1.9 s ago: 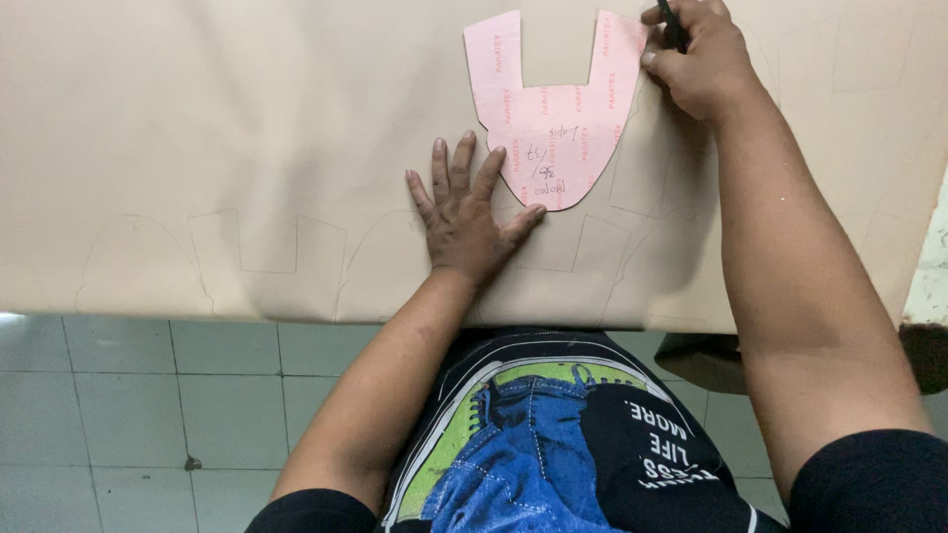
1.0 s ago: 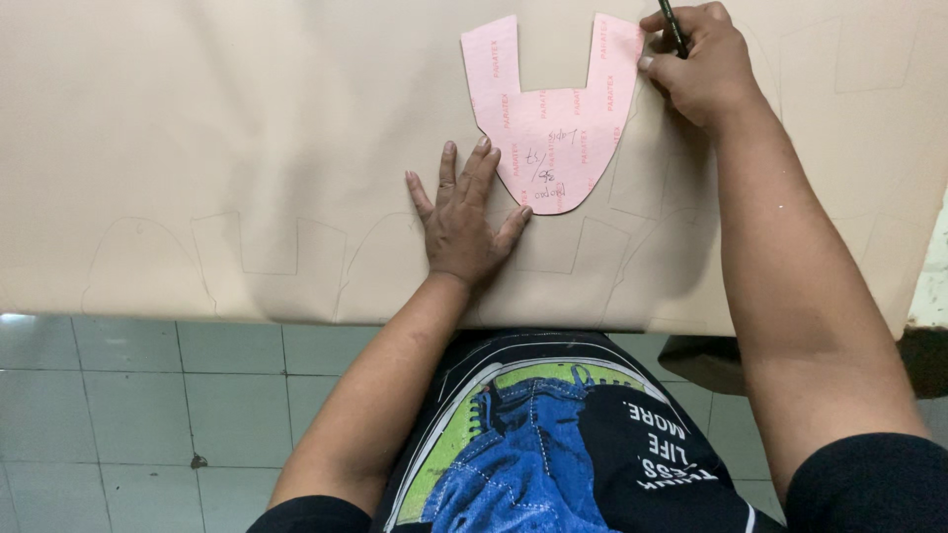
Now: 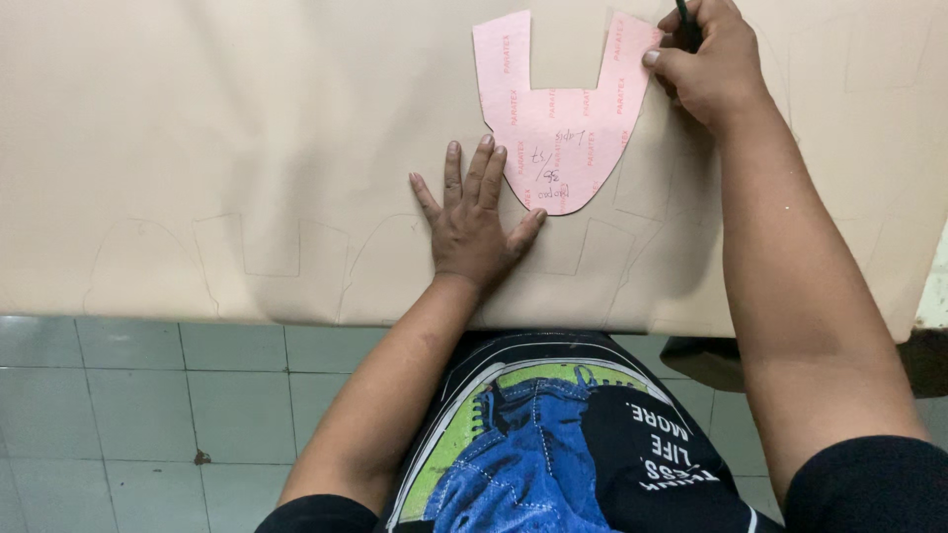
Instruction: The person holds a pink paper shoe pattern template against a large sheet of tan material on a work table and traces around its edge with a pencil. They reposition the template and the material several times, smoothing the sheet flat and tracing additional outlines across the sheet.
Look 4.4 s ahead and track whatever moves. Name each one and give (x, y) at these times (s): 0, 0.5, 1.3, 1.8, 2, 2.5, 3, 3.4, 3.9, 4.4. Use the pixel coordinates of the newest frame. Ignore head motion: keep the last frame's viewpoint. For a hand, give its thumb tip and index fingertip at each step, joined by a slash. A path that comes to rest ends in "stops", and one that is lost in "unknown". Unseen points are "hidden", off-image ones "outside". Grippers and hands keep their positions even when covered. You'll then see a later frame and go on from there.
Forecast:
pink paper shoe pattern template: (561, 124) (558, 126) (556, 126) (559, 124) (559, 122) (558, 120) (559, 119) (550, 99) (553, 91) (561, 112)
dark green pencil: (686, 22) (684, 23) (678, 25) (680, 24) (684, 26) (680, 25) (694, 0) (525, 123) (494, 112) outside
left hand: (539, 219)/(498, 150) (541, 222)/(495, 150) (542, 224)/(493, 151) (542, 222)/(514, 155) (543, 219)/(512, 151) (541, 217)/(510, 151) (538, 207)/(515, 153) (561, 205)/(556, 175) (571, 196)/(564, 169) (528, 148)/(517, 72)
right hand: (651, 56)/(667, 34) (652, 55)/(661, 37) (647, 64)/(661, 38) (649, 62)/(663, 38) (650, 61)/(662, 36) (652, 57)/(662, 33) (668, 14)/(673, 3) (509, 141)/(516, 141) (479, 129)/(494, 130) (460, 6)/(472, 3)

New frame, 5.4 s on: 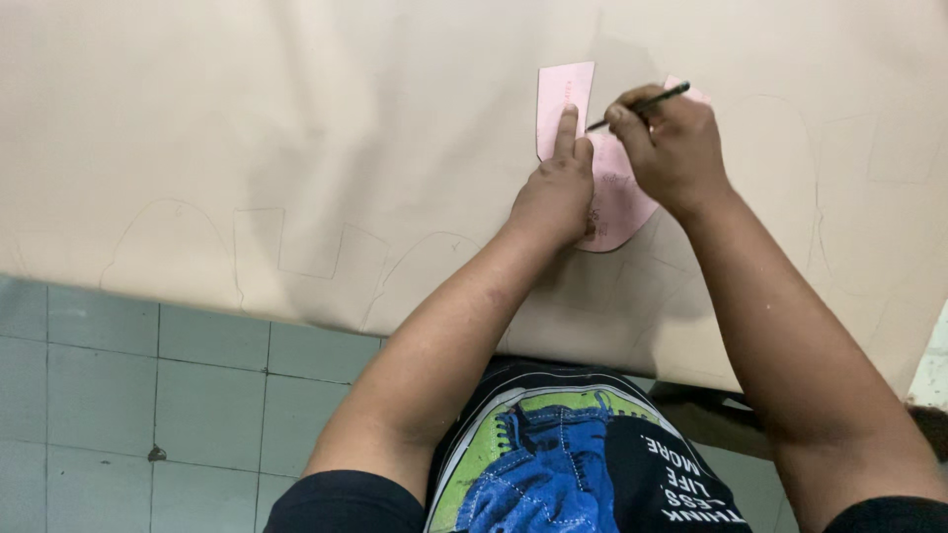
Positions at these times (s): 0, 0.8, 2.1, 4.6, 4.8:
dark green pencil: (638, 107) (716, 42) (597, 263) (703, 197) (692, 98)
left hand: (580, 222)/(579, 163) (561, 195)/(622, 145) (561, 203)/(571, 134) unknown
right hand: (616, 104)/(620, 102) (695, 53)/(693, 55) (578, 260)/(587, 253) (678, 216)/(705, 199) (652, 145)/(720, 69)

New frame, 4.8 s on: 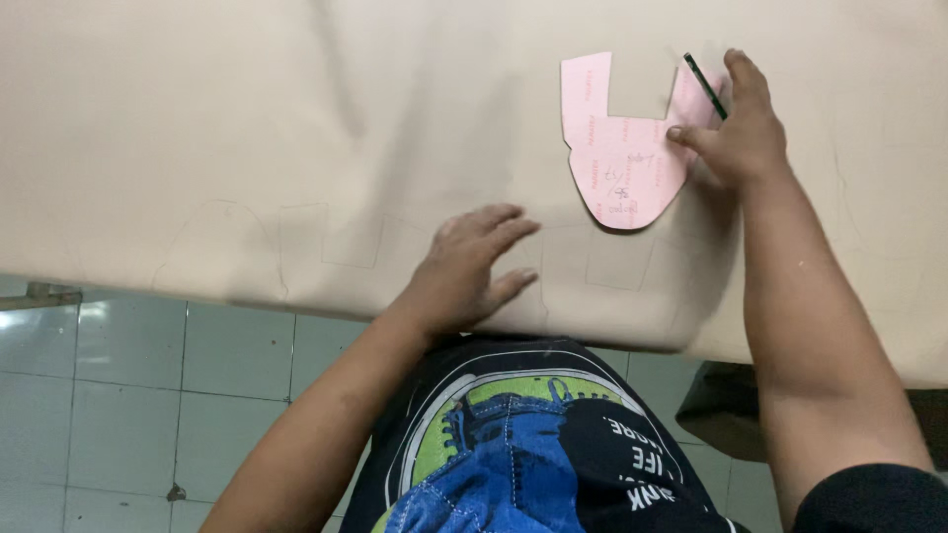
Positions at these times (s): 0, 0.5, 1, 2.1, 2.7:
pink paper shoe pattern template: (634, 148) (602, 70) (513, 155) (518, 132) (519, 132)
dark green pencil: (708, 89) (807, 55) (612, 184) (609, 157) (607, 175)
left hand: (530, 283)/(534, 227) (426, 206)/(439, 196) (455, 210)/(459, 164) (449, 173)/(437, 133) (447, 178)/(442, 119)
right hand: (673, 137)/(733, 60) (725, 91)/(731, 87) (577, 206)/(596, 196) (582, 190)/(594, 191) (593, 201)/(589, 192)

